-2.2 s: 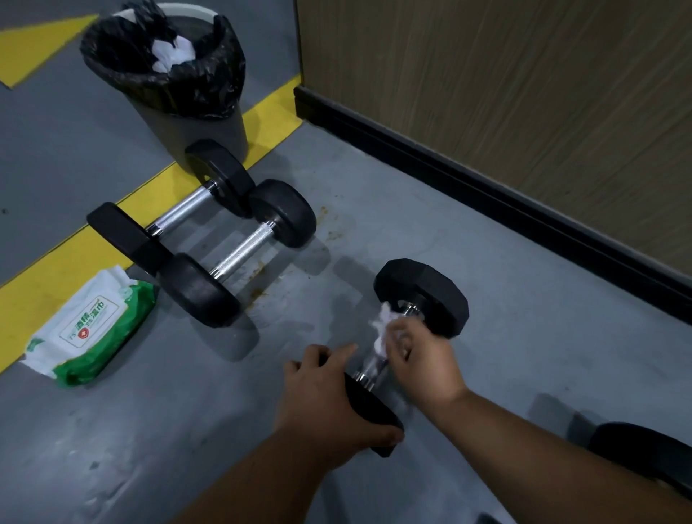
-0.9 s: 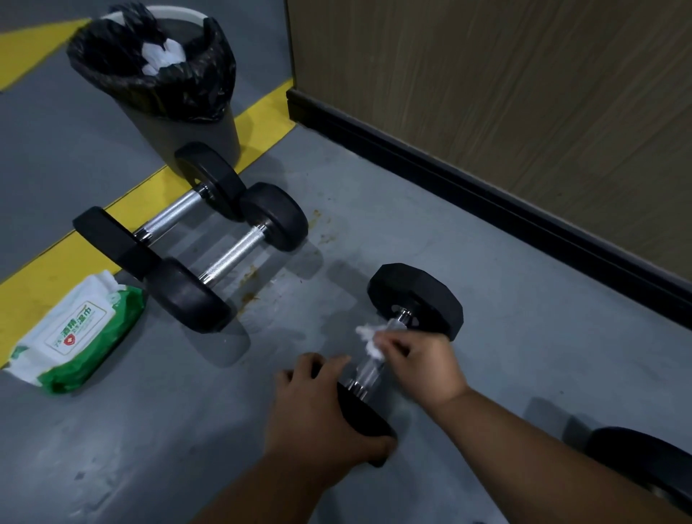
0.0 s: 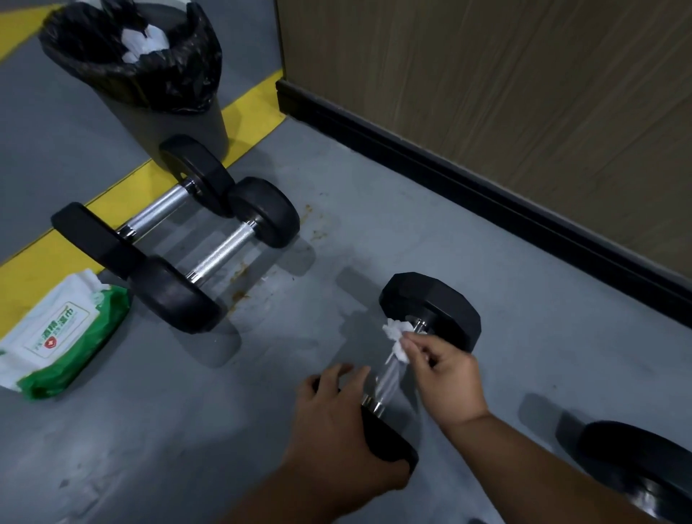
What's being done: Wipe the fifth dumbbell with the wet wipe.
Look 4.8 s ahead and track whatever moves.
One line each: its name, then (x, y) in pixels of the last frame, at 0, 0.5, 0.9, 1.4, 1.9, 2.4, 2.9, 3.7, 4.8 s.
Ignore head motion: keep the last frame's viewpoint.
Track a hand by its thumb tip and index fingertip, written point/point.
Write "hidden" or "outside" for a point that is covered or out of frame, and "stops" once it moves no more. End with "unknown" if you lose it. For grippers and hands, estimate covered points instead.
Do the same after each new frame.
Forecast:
white wet wipe: (398, 336) (370, 386) (380, 362) (390, 348) (400, 338) (389, 353) (407, 329) (384, 351) (382, 357)
right hand: (406, 346)/(401, 339) (373, 388)/(368, 385) (387, 376)/(375, 367) (400, 348)/(392, 341) (396, 356)/(389, 344) (388, 365)/(382, 353) (407, 340)/(402, 331) (395, 362)/(388, 351) (389, 364)/(382, 365)

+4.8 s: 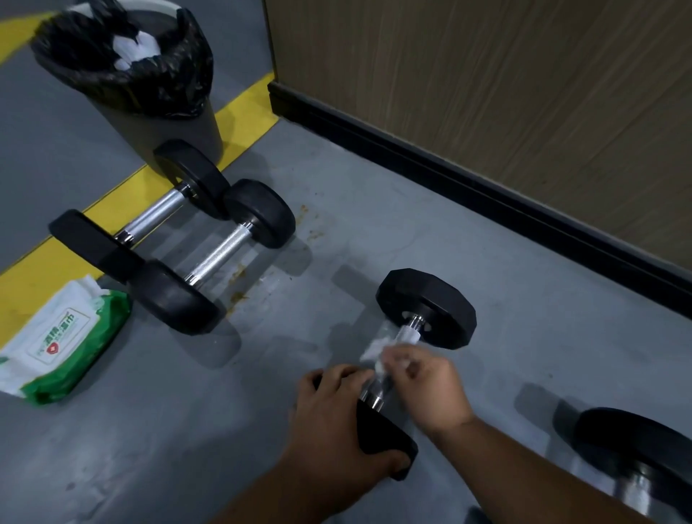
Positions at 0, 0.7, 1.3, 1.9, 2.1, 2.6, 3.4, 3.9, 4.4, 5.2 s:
white wet wipe: (379, 352) (393, 334) (374, 364) (394, 329) (372, 364) (388, 340) (375, 376) (409, 350) (420, 345) (424, 339)
black faceted dumbbell: (394, 360) (391, 360) (393, 354) (392, 362) (393, 357) (393, 360) (404, 358) (415, 375) (417, 380) (417, 381)
left hand: (409, 470)/(383, 371) (402, 467)/(375, 367) (403, 465)/(382, 369) (405, 467)/(379, 369) (405, 464)/(381, 369) (410, 469)/(380, 378) (423, 487)/(392, 411) (444, 505)/(413, 427) (437, 474)/(385, 376) (438, 476)/(388, 377)
right hand: (387, 359)/(380, 360) (394, 338)/(390, 331) (375, 374)/(369, 365) (394, 340)/(385, 332) (374, 374)/(359, 368) (393, 347)/(381, 341) (381, 388)/(372, 380) (415, 359)/(407, 351) (431, 355)/(425, 342) (432, 351)/(427, 337)

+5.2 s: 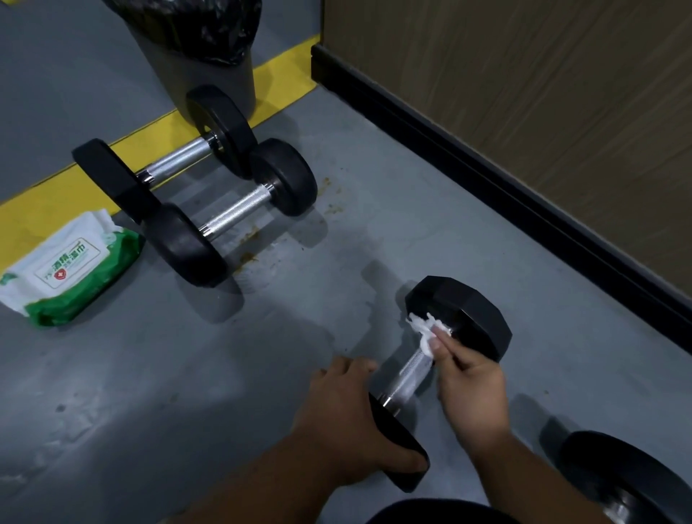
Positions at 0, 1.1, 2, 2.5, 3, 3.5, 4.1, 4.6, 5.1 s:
white wet wipe: (428, 331) (426, 331) (392, 373) (400, 381) (426, 377) (440, 355) (410, 395) (410, 410) (447, 349)
black faceted dumbbell: (414, 370) (413, 373) (419, 366) (433, 378) (443, 389) stops
left hand: (420, 465)/(385, 361) (422, 467)/(385, 366) (427, 469)/(387, 375) (450, 482)/(412, 399) (460, 487)/(426, 417) (462, 511)/(386, 384) (458, 506)/(402, 399) (459, 506)/(401, 401) (450, 492)/(388, 370)
right hand: (434, 344)/(431, 330) (435, 340)/(429, 328) (397, 382)/(387, 369) (402, 407)/(387, 396) (434, 385)/(425, 374) (451, 358)/(445, 348) (414, 408)/(409, 397) (417, 426)/(407, 419) (458, 363)/(451, 350)

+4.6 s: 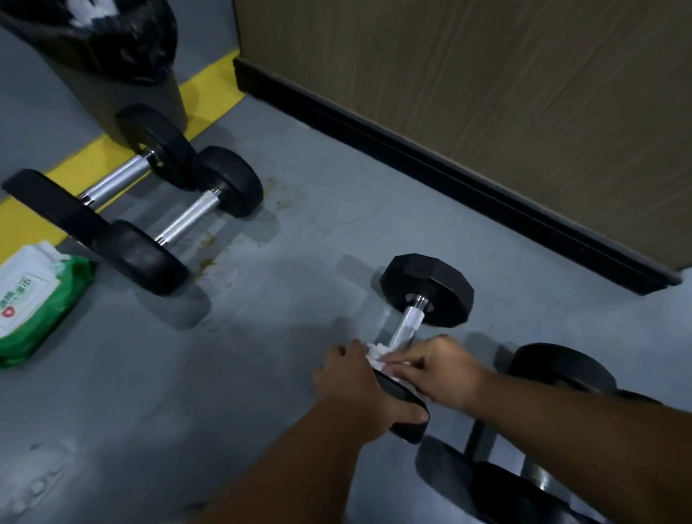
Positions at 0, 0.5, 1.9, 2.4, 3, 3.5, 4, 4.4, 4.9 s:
white wet wipe: (381, 358) (403, 302) (399, 309) (410, 315) (419, 319) (412, 340) (399, 371) (407, 361) (427, 316)
black faceted dumbbell: (402, 334) (403, 337) (403, 341) (417, 347) (430, 352) (432, 351) (434, 349) (435, 348) (434, 354)
left hand: (430, 416)/(372, 353) (423, 410)/(356, 331) (427, 414)/(357, 334) (449, 427)/(378, 349) (458, 434)/(396, 363) (456, 443)/(381, 350) (456, 445)/(399, 361) (458, 445)/(407, 367) (460, 442)/(392, 353)
right hand: (389, 370)/(379, 366) (414, 312)/(407, 303) (405, 319)/(401, 310) (416, 328)/(413, 317) (427, 329)/(423, 319) (419, 353)/(415, 343) (412, 376)/(404, 364) (420, 365)/(414, 353) (440, 329)/(438, 315)

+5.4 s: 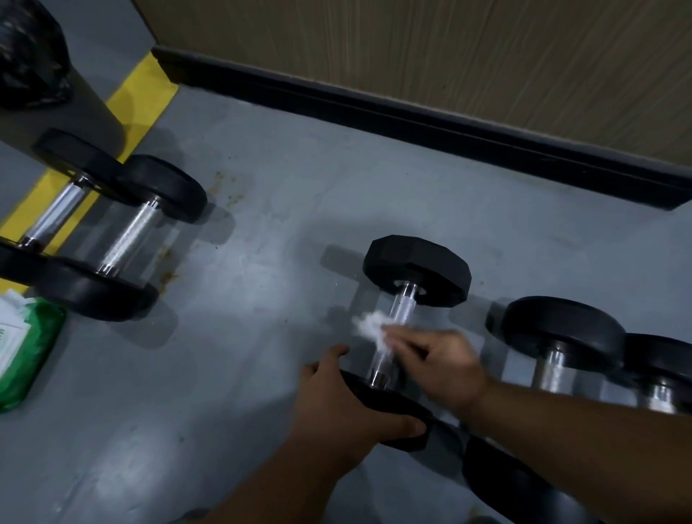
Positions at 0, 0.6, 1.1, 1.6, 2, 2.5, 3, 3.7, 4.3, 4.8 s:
white wet wipe: (374, 327) (386, 300) (414, 315) (394, 370) (394, 379) (416, 301) (394, 368) (407, 321) (405, 361) (423, 317)
black faceted dumbbell: (393, 333) (394, 337) (425, 353) (425, 343) (424, 341) (420, 348) (419, 341) (419, 345) (434, 345) (436, 353)
left hand: (419, 437)/(361, 346) (423, 433)/(350, 342) (480, 439)/(393, 362) (458, 458)/(403, 367) (457, 455)/(404, 369) (455, 454)/(385, 347) (456, 455)/(401, 361) (455, 451)/(396, 352) (484, 455)/(409, 355) (487, 459)/(410, 358)
right hand: (386, 342)/(382, 324) (394, 310)/(390, 300) (420, 319)/(417, 309) (403, 381)/(397, 370) (402, 383)/(395, 370) (428, 311)/(426, 300) (409, 374)/(402, 362) (419, 340)/(414, 326) (417, 368)/(411, 357) (435, 329)/(432, 319)

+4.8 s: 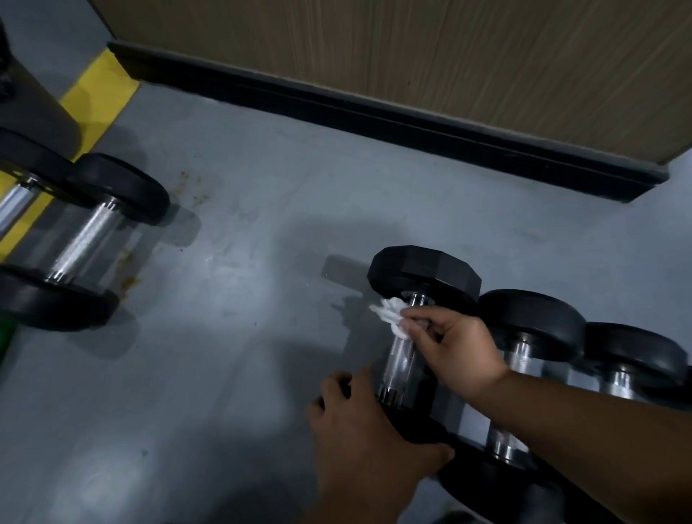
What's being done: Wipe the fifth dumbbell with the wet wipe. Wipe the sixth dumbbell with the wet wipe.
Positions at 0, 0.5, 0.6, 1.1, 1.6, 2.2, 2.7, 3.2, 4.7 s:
white wet wipe: (391, 314) (384, 333) (381, 337) (269, 269) outside outside (32, 222) (75, 237) (52, 265)
black faceted dumbbell: (403, 350) (390, 350) (385, 346) (360, 365) (360, 365) hidden hidden hidden hidden
left hand: (454, 455)/(379, 356) (427, 452)/(364, 355) (414, 444)/(360, 349) (278, 420)/(256, 348) outside outside (24, 303)/outside (24, 307)/(24, 253) (40, 307)/(15, 248)
right hand: (404, 326)/(401, 315) (399, 349)/(398, 344) (394, 349)/(394, 346) (293, 280)/(298, 284) outside outside (37, 229)/(50, 229) (86, 239)/(75, 226) (64, 271)/(44, 267)

